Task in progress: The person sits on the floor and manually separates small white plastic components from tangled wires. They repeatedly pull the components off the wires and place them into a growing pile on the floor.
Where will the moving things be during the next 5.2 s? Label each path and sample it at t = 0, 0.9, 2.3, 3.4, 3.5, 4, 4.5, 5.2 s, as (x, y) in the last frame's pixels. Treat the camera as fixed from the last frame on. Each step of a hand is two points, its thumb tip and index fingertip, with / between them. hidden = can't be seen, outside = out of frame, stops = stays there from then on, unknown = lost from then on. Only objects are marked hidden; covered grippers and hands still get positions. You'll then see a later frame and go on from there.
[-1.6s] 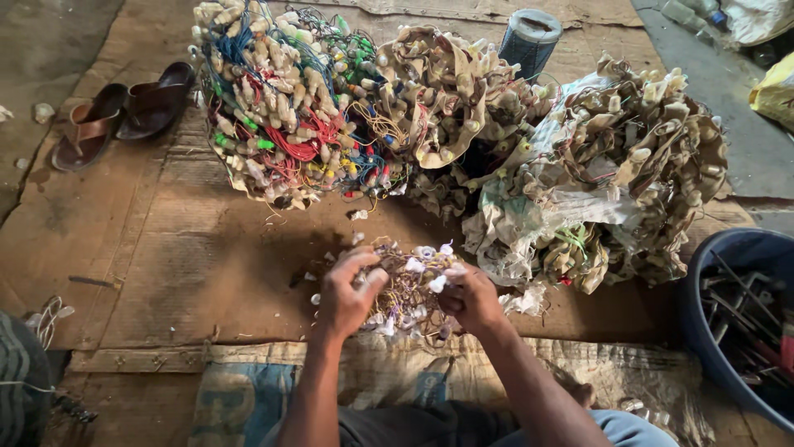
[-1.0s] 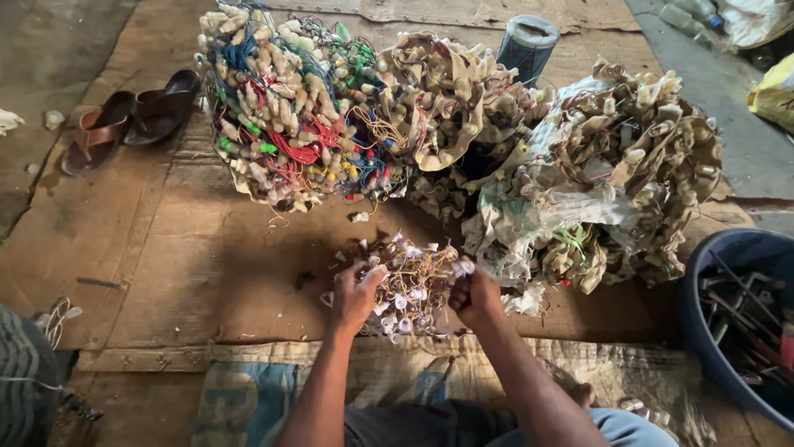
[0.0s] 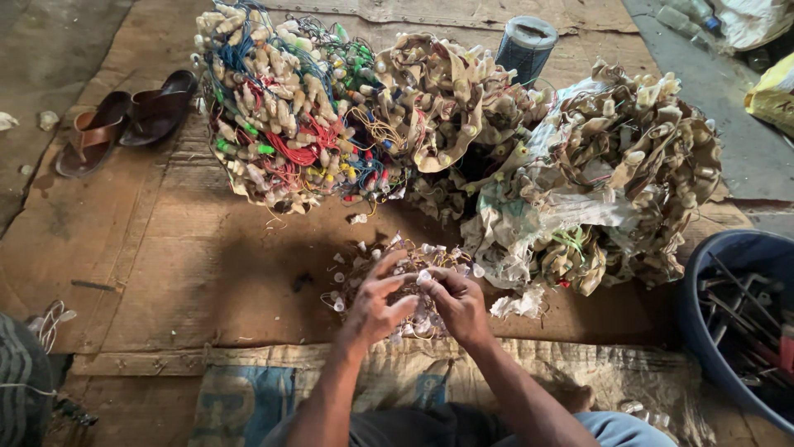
tangled wire bundle with small white plastic caps: (403, 279) (400, 275) (400, 282) (386, 281) (384, 282) (386, 281) (387, 271) (379, 268)
left hand: (411, 301)/(414, 277) (398, 294)/(405, 285) (372, 260)/(366, 265) (340, 262)/(335, 260) (333, 260)/(329, 259) (320, 253)/(331, 252) (405, 286)/(407, 270) (408, 288)/(409, 284)
right hand: (427, 281)/(421, 277) (424, 287)/(425, 288) (398, 320)/(407, 285) (414, 298)/(428, 259) (436, 285)/(444, 257) (417, 300)/(415, 289) (418, 289)/(419, 290) (419, 291)/(426, 275)

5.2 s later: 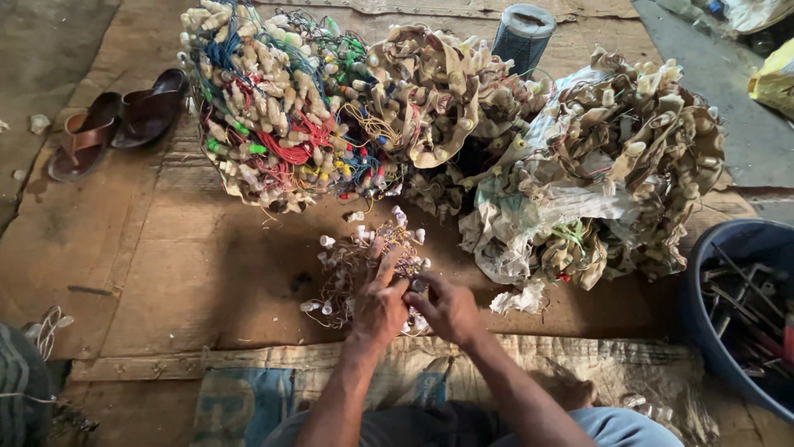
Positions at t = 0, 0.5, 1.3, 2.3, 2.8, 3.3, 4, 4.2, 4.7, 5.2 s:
tangled wire bundle with small white plastic caps: (375, 269) (380, 269) (369, 275) (372, 285) (365, 281) (362, 287) (362, 280) (362, 281) (323, 292) (362, 292)
left hand: (405, 289)/(406, 285) (419, 289)/(401, 266) (409, 282)/(407, 267) (373, 272)/(378, 261) (302, 250)/(305, 248) (285, 259)/(288, 260) (330, 271)/(304, 259) (315, 269)/(309, 269) (179, 311)/(191, 293) (338, 288)/(310, 253)
right hand: (416, 292)/(423, 275) (436, 270)/(433, 270) (424, 278)/(421, 278) (448, 289)/(450, 315) (523, 275)/(520, 278) (521, 336)/(527, 336) (376, 355)/(366, 314) (380, 352)/(371, 312) (401, 330)/(392, 304) (412, 321)/(403, 300)

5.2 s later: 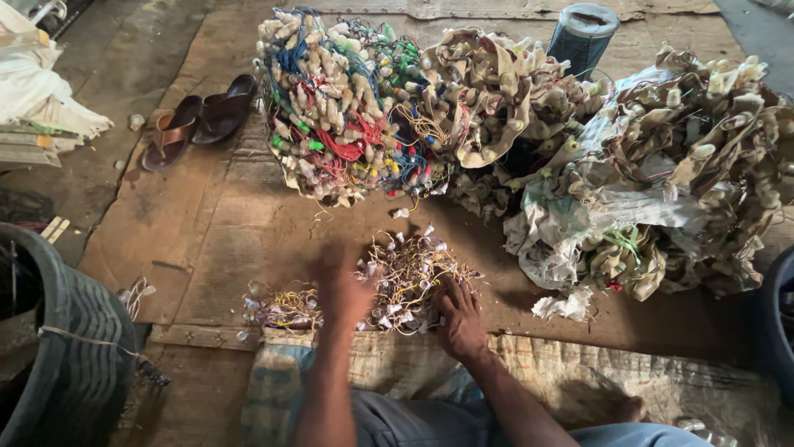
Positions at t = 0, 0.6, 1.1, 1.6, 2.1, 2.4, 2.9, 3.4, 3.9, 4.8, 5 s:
tangled wire bundle with small white plastic caps: (397, 286) (388, 284) (407, 284) (407, 274) (418, 281) (420, 291) (423, 295) (420, 298) (418, 300) (411, 296) (412, 297)
left hand: (373, 279)/(349, 243) (324, 282)/(305, 267) (433, 293)/(428, 261) (377, 267)/(386, 265) (398, 270)/(402, 271) (413, 282)/(418, 281) (403, 271)/(409, 276) (406, 272)/(414, 274) (379, 254)/(394, 258) (436, 302)/(437, 300) (434, 305)/(433, 306)
right hand: (444, 320)/(437, 297) (494, 275)/(500, 266) (480, 278)/(471, 257) (446, 306)/(459, 270) (457, 304)/(453, 290) (445, 302)/(444, 281) (488, 275)/(478, 275) (457, 289)/(458, 281) (448, 299)/(449, 298) (459, 303)/(453, 297) (454, 304)/(447, 291)

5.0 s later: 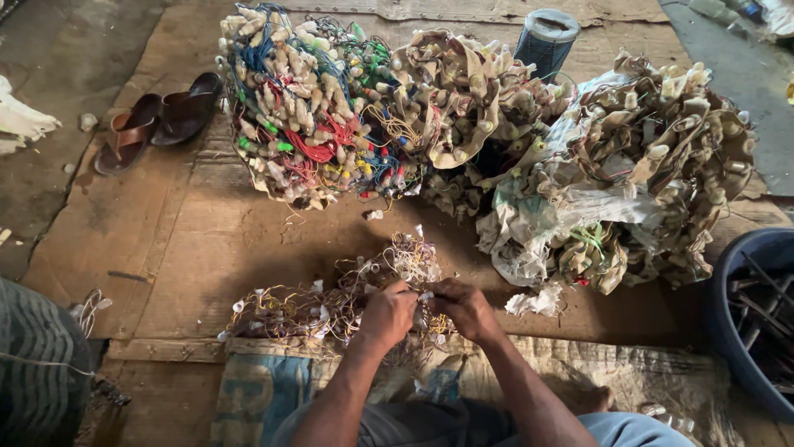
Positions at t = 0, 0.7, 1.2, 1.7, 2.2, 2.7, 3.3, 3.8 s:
left hand: (413, 304)/(412, 306) (412, 305)/(420, 294) (409, 309)/(414, 297) (423, 313)/(411, 316) (405, 292)/(404, 277) (407, 295)/(412, 280) (412, 296)/(413, 294) (417, 298)/(416, 285)
right hand: (433, 303)/(425, 290) (430, 299)/(429, 304) (460, 286)/(456, 280) (419, 293)/(426, 281) (421, 300)/(424, 290) (417, 294)/(420, 278) (433, 284)/(427, 285) (428, 288)/(430, 288)

